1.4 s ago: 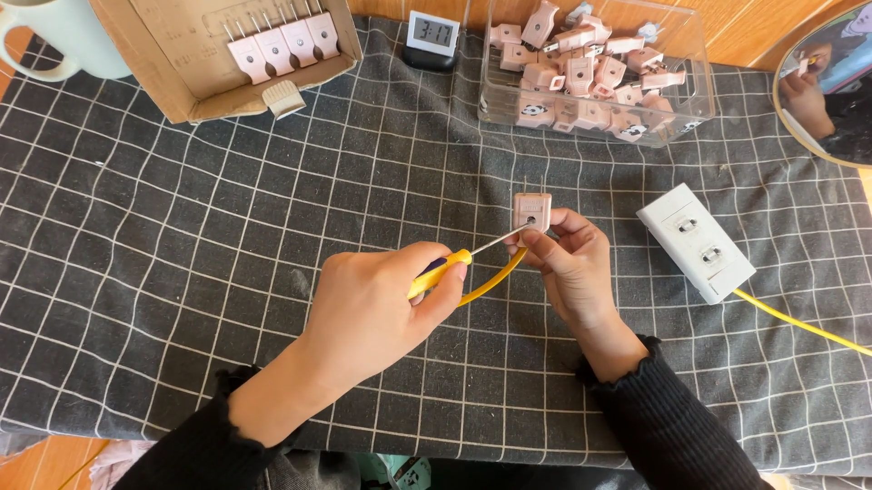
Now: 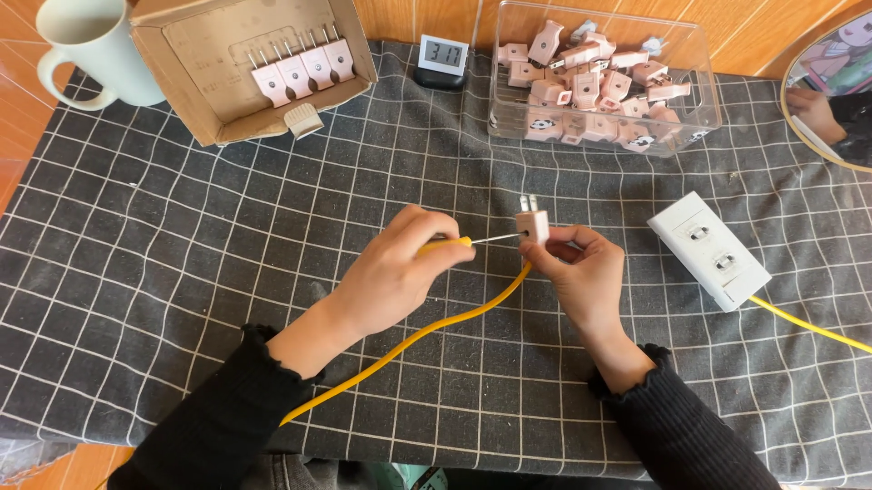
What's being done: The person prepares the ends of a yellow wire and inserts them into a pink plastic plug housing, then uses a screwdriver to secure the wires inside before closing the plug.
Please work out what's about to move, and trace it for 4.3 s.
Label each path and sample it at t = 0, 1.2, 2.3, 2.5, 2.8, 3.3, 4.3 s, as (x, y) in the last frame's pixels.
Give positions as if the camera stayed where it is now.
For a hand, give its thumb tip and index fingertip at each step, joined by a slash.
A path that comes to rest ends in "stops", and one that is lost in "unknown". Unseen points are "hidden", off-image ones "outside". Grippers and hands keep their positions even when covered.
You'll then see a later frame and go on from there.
yellow screwdriver: (463, 242) (462, 246) (472, 253) (467, 246) (474, 255) (471, 253) (458, 223)
left hand: (447, 251)/(467, 253) (468, 257)/(463, 230) (461, 264)/(476, 272) (456, 248)/(461, 222) (465, 268)/(494, 272) (472, 259)/(484, 248) (449, 227)/(460, 220)

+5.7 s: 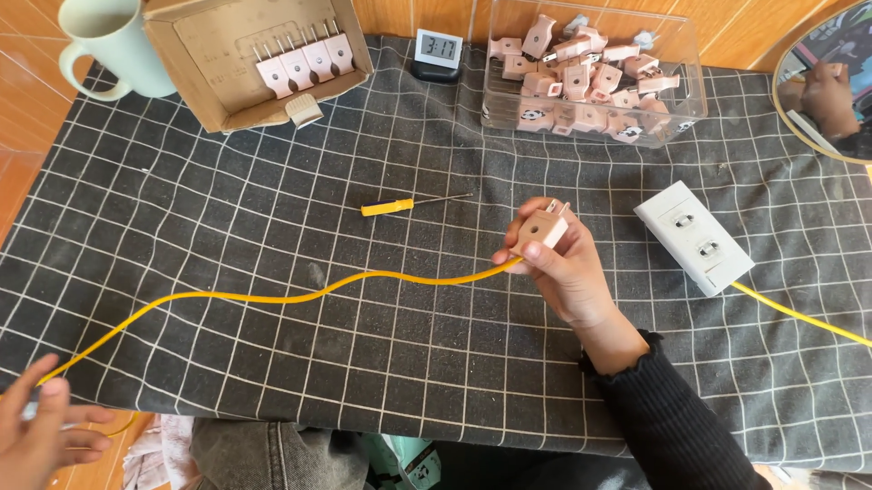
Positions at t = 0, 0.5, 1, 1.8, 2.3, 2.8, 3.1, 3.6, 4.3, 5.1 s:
pink plug on yellow wire: (542, 230) (532, 227) (486, 274) (473, 236) (469, 237) (478, 253) (477, 259) (477, 273) stops
yellow plug wire: (279, 299) (255, 295) (240, 262) (240, 228) (236, 245) (249, 303) (253, 301) (244, 309) stops
white socket box: (695, 237) (695, 237) (695, 237) (695, 237) (628, 222) (504, 262) stops
left hand: (54, 375)/(50, 356) outside (21, 332)/(45, 304) (463, 230)/(477, 214) (458, 236)/(472, 222) (486, 267)/(484, 255) (485, 274)/(486, 257) (477, 321)/(483, 221) stops
right hand: (525, 246)/(522, 215) (554, 232)/(527, 195) (490, 286)/(486, 251) (539, 227)/(547, 222) (599, 258)/(641, 235) (493, 318)/(490, 242) (494, 325)/(486, 243) (503, 328)/(503, 223) stops

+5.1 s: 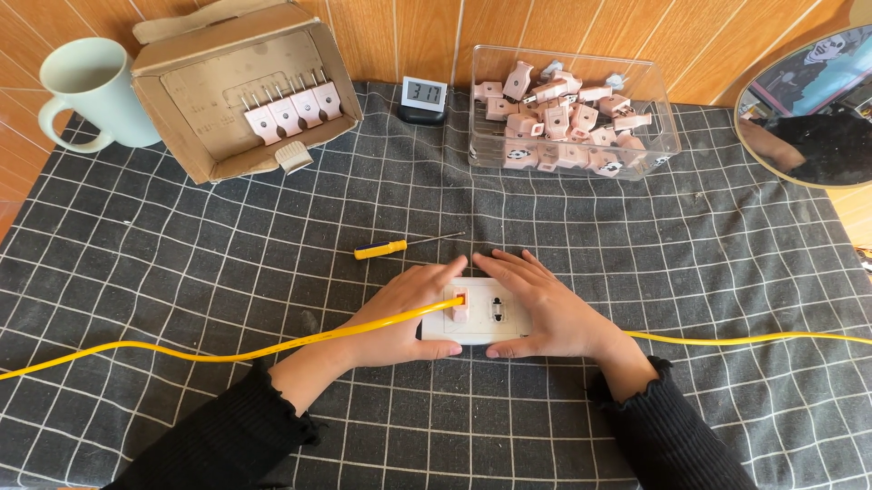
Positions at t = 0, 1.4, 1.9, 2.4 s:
left hand: (458, 354)/(465, 258) (453, 363)/(464, 281) (452, 363)/(464, 278) (448, 353)/(462, 285)

